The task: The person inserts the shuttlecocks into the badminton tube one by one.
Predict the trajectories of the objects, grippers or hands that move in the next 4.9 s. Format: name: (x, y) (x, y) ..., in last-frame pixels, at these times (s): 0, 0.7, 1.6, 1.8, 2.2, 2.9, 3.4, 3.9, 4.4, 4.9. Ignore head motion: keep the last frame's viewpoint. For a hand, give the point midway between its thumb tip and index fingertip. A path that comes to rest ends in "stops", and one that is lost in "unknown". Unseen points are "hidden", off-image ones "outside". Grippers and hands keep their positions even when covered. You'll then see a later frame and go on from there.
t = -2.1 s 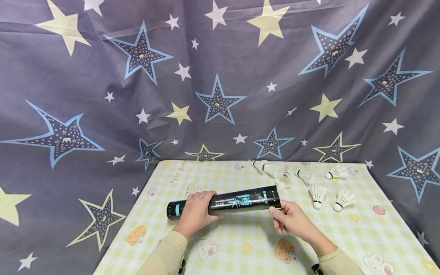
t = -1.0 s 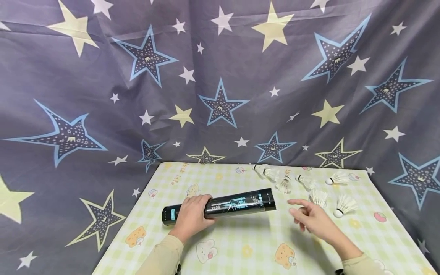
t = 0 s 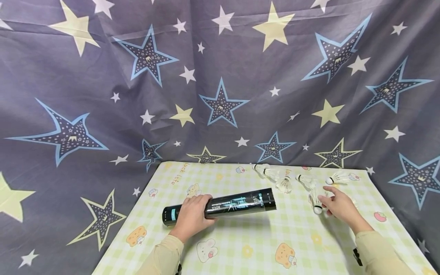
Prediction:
white feather shuttlecock: (316, 201) (315, 203) (298, 199) (291, 198) (282, 199) hidden hidden hidden hidden hidden
right hand: (314, 191) (314, 197) (299, 199) (294, 200) (283, 203) (272, 210) (268, 213) (267, 213) (267, 218) (267, 219)

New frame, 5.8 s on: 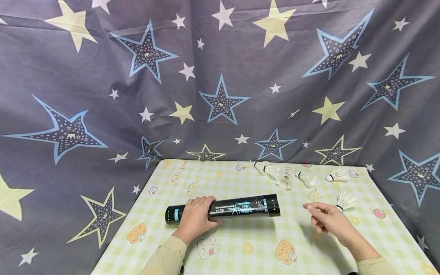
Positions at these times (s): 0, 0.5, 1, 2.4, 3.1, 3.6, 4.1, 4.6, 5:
white feather shuttlecock: (346, 202) (346, 202) (343, 203) (313, 203) (282, 203) hidden hidden hidden hidden
right hand: (298, 205) (338, 192) (343, 195) (311, 202) (280, 208) (273, 215) (268, 215) (265, 219) (266, 220)

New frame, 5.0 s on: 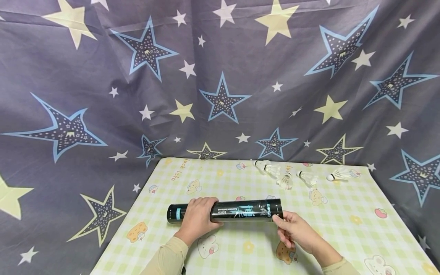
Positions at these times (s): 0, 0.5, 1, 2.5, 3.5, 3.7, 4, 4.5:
white feather shuttlecock: (307, 177) (307, 177) (307, 177) (303, 195) hidden hidden hidden hidden
right hand: (267, 220) (288, 204) (314, 185) (306, 195) (272, 214) (269, 216) (269, 217) (266, 218)

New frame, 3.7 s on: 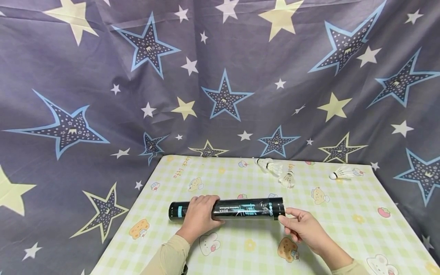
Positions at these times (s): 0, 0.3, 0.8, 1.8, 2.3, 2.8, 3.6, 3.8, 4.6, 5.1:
white feather shuttlecock: (342, 173) (342, 173) (342, 173) (342, 173) (337, 173) (332, 173) (329, 194) (328, 198) (290, 212) (286, 210)

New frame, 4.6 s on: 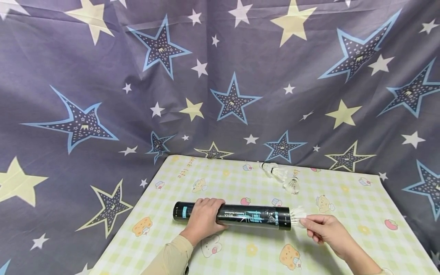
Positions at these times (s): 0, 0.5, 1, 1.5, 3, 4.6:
right hand: (293, 220) (285, 221) (276, 219) (272, 221) (275, 226) unknown

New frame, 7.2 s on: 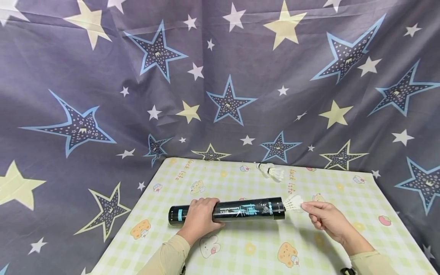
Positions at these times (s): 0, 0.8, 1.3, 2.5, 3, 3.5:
right hand: (295, 205) (282, 214) (272, 213) (273, 211) (289, 189) (279, 177)

